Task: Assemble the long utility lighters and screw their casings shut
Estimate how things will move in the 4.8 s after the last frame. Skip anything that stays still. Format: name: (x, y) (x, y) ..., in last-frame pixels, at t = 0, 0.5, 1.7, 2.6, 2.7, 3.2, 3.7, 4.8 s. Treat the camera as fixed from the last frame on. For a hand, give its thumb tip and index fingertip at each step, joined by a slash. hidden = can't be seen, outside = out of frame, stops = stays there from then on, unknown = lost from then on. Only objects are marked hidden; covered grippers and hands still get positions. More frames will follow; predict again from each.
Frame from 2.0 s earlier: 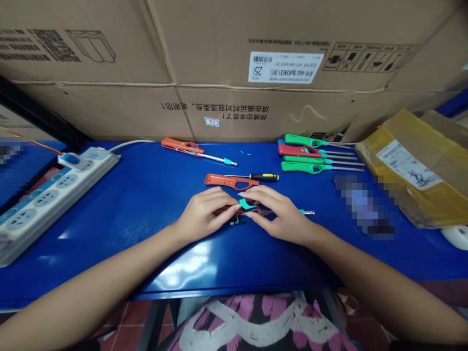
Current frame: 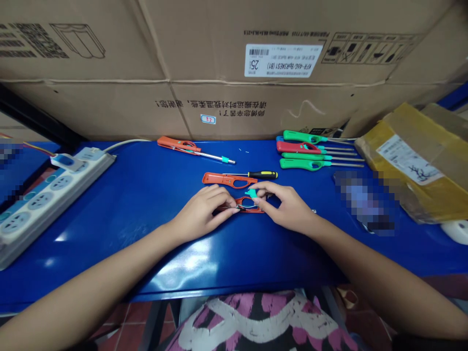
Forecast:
open orange lighter body: (244, 206) (245, 208) (243, 214) (242, 219) (242, 219) (242, 219) (241, 220) (242, 223)
teal plastic trigger: (252, 194) (250, 196) (248, 203) (245, 206) (245, 207) (244, 206) (244, 209) (247, 215)
left hand: (237, 210)/(234, 210) (237, 207)/(236, 207) (236, 207)/(241, 204) (239, 207)/(245, 202) (239, 207)/(247, 202) (239, 206)/(245, 201) (237, 207)/(245, 204) (240, 229)/(248, 216)
right hand: (254, 199)/(249, 191) (254, 202)/(248, 194) (251, 208)/(246, 205) (248, 212)/(243, 202) (248, 213)/(244, 205) (247, 212)/(244, 206) (246, 216)/(244, 209) (252, 222)/(250, 217)

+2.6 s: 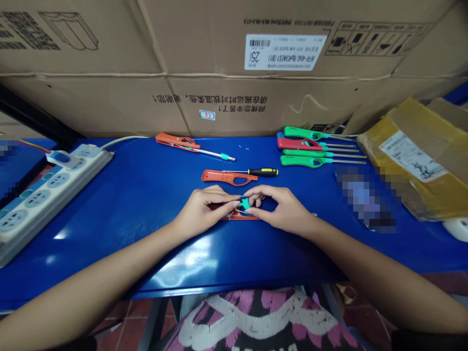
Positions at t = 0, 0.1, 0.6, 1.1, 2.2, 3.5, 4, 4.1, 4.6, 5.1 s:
teal plastic trigger: (245, 204) (245, 205) (244, 204) (244, 207) (247, 213) (243, 208) (242, 211) stops
left hand: (239, 205)/(245, 199) (238, 205)/(247, 199) (239, 204)/(245, 198) (237, 205)/(245, 202) (240, 226)/(248, 214) (233, 216)/(241, 205) (240, 220)/(247, 201) (242, 218)/(246, 205) (241, 216)/(241, 211) (241, 216)/(241, 211)
right hand: (248, 209)/(243, 200) (248, 210)/(244, 203) (247, 210)/(244, 203) (246, 213)/(243, 207) (252, 219)/(250, 215) (256, 211)/(257, 215) (251, 214)/(249, 206) (251, 217)/(248, 210) (251, 218)/(250, 213) (251, 218)/(252, 215)

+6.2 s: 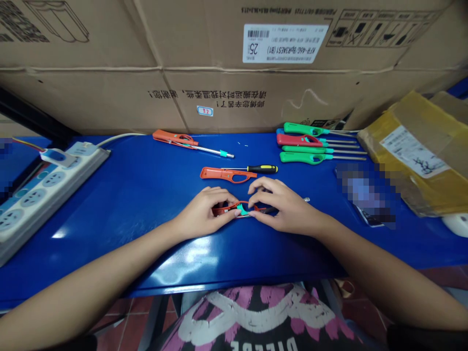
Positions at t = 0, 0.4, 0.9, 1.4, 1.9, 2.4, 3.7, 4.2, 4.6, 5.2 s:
left hand: (241, 212)/(240, 210) (238, 215)/(240, 209) (234, 210)/(243, 209) (236, 208)/(246, 204) (234, 207)/(249, 200) (233, 207)/(247, 200) (240, 209)/(244, 206) stops
right hand: (251, 213)/(249, 209) (248, 215)/(246, 214) (247, 215)/(244, 217) (247, 212)/(245, 214) (246, 215)/(243, 213) (246, 214)/(243, 213) (247, 215)/(247, 205) (248, 215)/(250, 209) (247, 215)/(248, 202) (246, 214)/(249, 207)

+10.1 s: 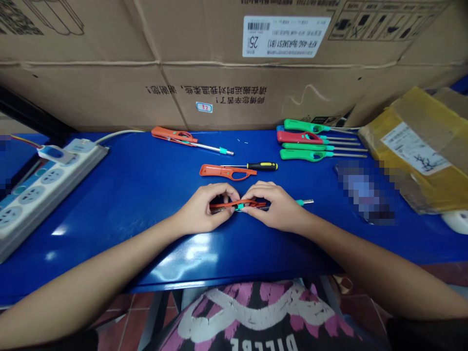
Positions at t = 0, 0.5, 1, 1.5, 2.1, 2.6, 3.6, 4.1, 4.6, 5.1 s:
open orange lighter body: (244, 204) (244, 205) (243, 198) (243, 198) (243, 195) (244, 193) stops
teal plastic trigger: (240, 207) (240, 208) (243, 201) (244, 199) (244, 196) (247, 192) stops
left hand: (234, 209)/(238, 205) (236, 205)/(241, 203) (236, 202)/(242, 193) (235, 202)/(241, 191) (231, 200)/(237, 188) (226, 197)/(232, 189) (228, 199)/(237, 179) (222, 196)/(232, 193) (223, 196)/(228, 195) (223, 199)/(230, 198)
right hand: (242, 208)/(241, 207) (241, 210)/(244, 210) (245, 202)/(247, 199) (248, 205)/(255, 203) (256, 204)/(255, 194) (260, 197)/(255, 188) (264, 191)/(259, 191) (269, 188)/(264, 189) (272, 188)/(265, 190) (273, 185)/(265, 189)

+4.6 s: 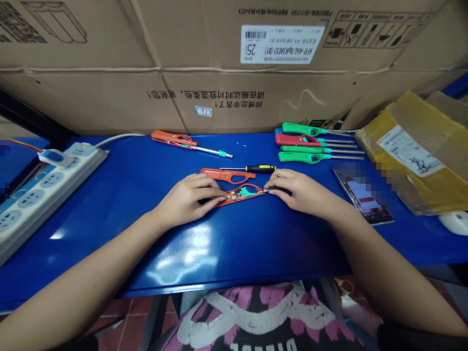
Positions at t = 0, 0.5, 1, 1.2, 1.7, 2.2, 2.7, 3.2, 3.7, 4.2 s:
left hand: (222, 198)/(227, 198) (222, 202)/(229, 200) (221, 201)/(230, 200) (221, 201)/(231, 200) (223, 209)/(232, 202) (222, 204)/(231, 200) (224, 203)/(231, 197) (225, 201)/(231, 198) (228, 197)/(232, 192) (228, 197)/(234, 192)

